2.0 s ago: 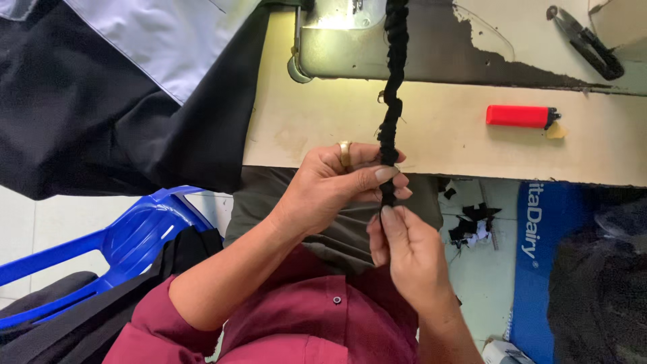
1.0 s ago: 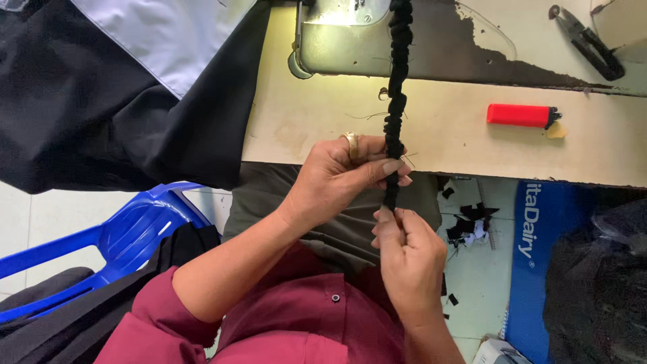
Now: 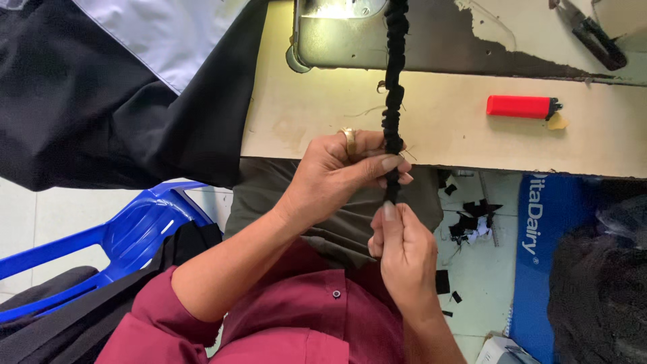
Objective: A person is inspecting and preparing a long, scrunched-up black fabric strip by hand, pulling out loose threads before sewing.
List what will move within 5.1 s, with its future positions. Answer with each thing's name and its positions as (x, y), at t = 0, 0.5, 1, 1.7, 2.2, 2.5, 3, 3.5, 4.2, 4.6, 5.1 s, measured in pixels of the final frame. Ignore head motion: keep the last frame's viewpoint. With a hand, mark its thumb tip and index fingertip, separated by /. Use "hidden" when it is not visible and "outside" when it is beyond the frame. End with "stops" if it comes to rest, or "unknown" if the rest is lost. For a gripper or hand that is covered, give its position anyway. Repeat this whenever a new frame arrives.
left hand: (396, 159)/(399, 168) (399, 159)/(396, 168) (398, 163)/(401, 166) (398, 161)/(395, 179) (397, 157)/(394, 179) (394, 161)/(389, 175) (396, 170)/(410, 161) (393, 175)/(410, 169) (396, 170)/(412, 165) (393, 169)/(406, 158) (393, 170)/(406, 162)
right hand: (390, 208)/(377, 233) (392, 211)/(379, 203) (398, 210)/(381, 225) (405, 212)/(388, 214) (389, 202)/(380, 195) (392, 206)/(377, 213) (407, 215)/(384, 228) (403, 236)/(391, 240) (405, 228)/(405, 239) (378, 226)/(378, 216) (393, 216)/(377, 234)

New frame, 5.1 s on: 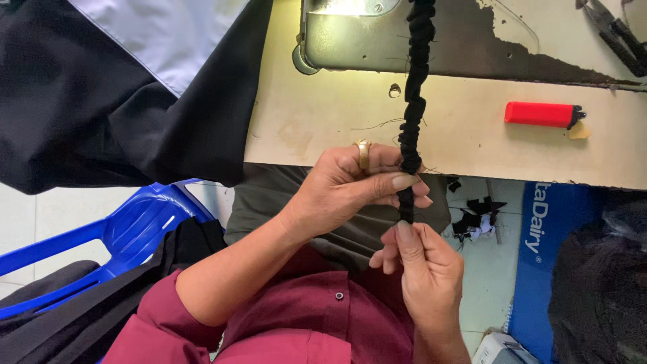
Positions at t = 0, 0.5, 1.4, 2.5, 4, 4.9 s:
scrunched black fabric strip: (413, 113) (411, 110) (409, 110) (410, 105) (402, 103) (384, 96)
left hand: (406, 182)/(420, 172) (400, 179)/(401, 192) (403, 182)/(390, 203) (363, 208)/(387, 205) (358, 243)/(352, 226) (341, 229)/(339, 229)
right hand: (403, 226)/(385, 243) (398, 226)/(375, 225) (391, 232)/(385, 243) (384, 223)/(370, 244) (369, 228)/(371, 229) (402, 103)/(355, 79)

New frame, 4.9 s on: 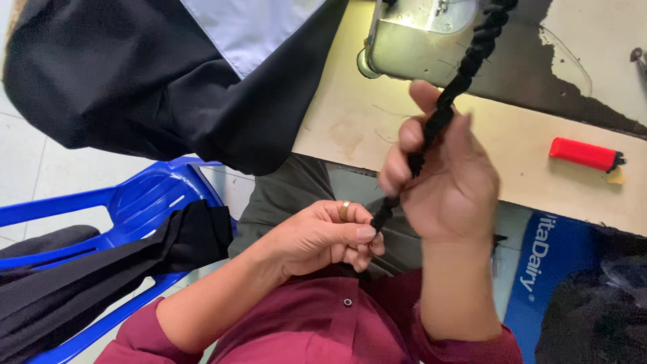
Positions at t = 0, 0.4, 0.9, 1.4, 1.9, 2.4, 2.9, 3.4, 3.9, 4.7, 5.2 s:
scrunched black fabric strip: (443, 109) (444, 102) (439, 100) (411, 63) (395, 195) (403, 182) (409, 178) (408, 179) (400, 180) (394, 178) (393, 173)
left hand: (370, 232)/(369, 231) (359, 225)/(377, 236) (361, 223)/(357, 237) (271, 189)/(282, 204) (291, 135)/(292, 128) (398, 90)/(402, 76) (414, 104)/(429, 91) (419, 119)/(423, 95) (404, 108)/(416, 116) (379, 110)/(377, 111) (382, 102)/(363, 116)
right hand: (465, 118)/(417, 89) (448, 111)/(417, 109) (454, 102)/(415, 102) (369, 89)/(340, 86) (489, 272)/(469, 226) (414, 252)/(422, 237) (426, 253)/(425, 220) (419, 250)/(421, 222) (414, 255)/(418, 225) (414, 248)/(414, 220) (411, 243)/(411, 215)

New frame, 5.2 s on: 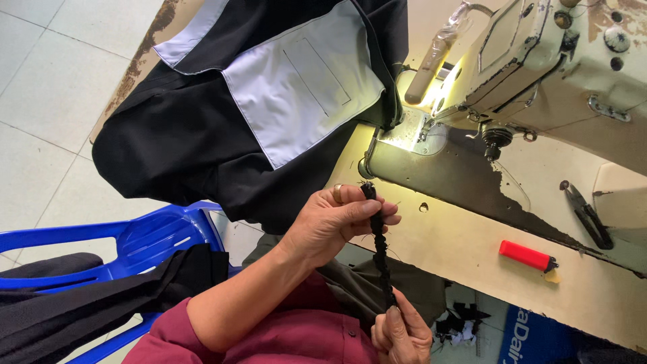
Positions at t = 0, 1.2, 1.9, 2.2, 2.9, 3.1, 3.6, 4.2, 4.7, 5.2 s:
left hand: (376, 204)/(361, 211) (393, 215)/(399, 212) (391, 197)/(396, 196) (398, 189)/(408, 188) (388, 204)/(371, 192) (388, 201)/(371, 199) (374, 196)/(361, 197) (381, 202)/(360, 188) (364, 189)/(369, 186) (361, 184)/(375, 172)
right hand: (393, 312)/(395, 286) (391, 319)/(398, 294) (387, 323)/(392, 298) (397, 315)/(404, 289) (395, 313)/(408, 293) (394, 314)/(407, 294) (393, 311)/(402, 290) stops

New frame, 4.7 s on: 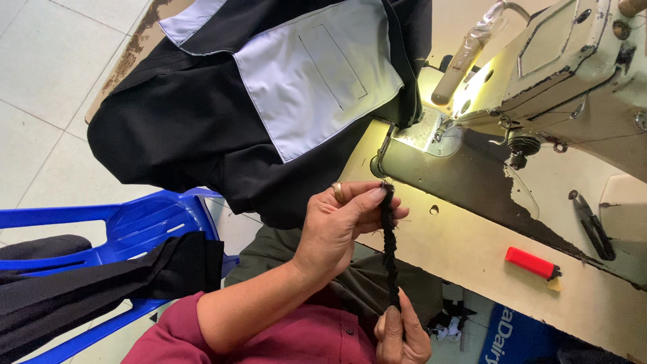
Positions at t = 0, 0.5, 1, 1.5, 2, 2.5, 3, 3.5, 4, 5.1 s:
left hand: (379, 191)/(384, 188) (376, 186)/(390, 173) (387, 195)/(396, 193) (388, 192)/(390, 190) (388, 178)/(399, 174) (405, 208)/(399, 209) (401, 207)/(405, 208) (404, 191)/(409, 176) (401, 203)/(390, 201) (393, 202)/(376, 203)
right hand: (390, 312)/(402, 291) (393, 312)/(403, 287) (396, 315)/(399, 289) (389, 310)/(392, 286) (396, 313)/(403, 287) (391, 317)/(403, 292) (388, 323)/(393, 296) (397, 318)/(412, 293) (395, 315)/(408, 295) (399, 317)/(417, 299)

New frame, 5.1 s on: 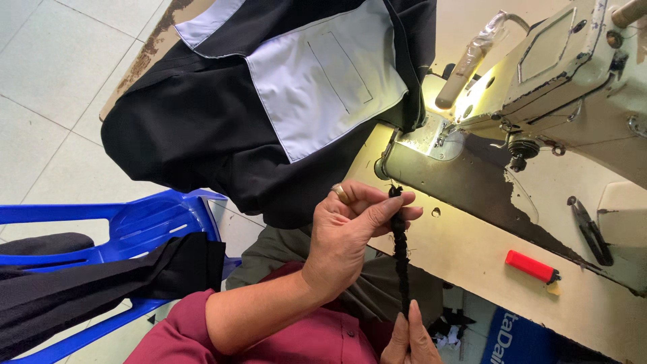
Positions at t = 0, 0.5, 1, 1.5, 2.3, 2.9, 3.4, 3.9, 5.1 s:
scrunched black fabric strip: (400, 252) (398, 250) (396, 245) (409, 255) (410, 259) (408, 261) (411, 264) (411, 262) (411, 218)
left hand: (397, 201)/(380, 202) (393, 195)/(396, 195) (395, 178)/(391, 177) (428, 203)/(426, 194) (434, 218)/(427, 215) (429, 228)/(417, 225) (432, 230)/(427, 206) (432, 230)/(425, 224) (374, 137)/(377, 133)
right hand: (399, 319)/(418, 301) (397, 319)/(411, 306) (403, 317)/(404, 292) (386, 324)/(379, 303) (391, 315)/(378, 298) (385, 315)/(376, 295) (388, 311)/(381, 294) (386, 310)/(382, 295) (380, 310)/(382, 297)

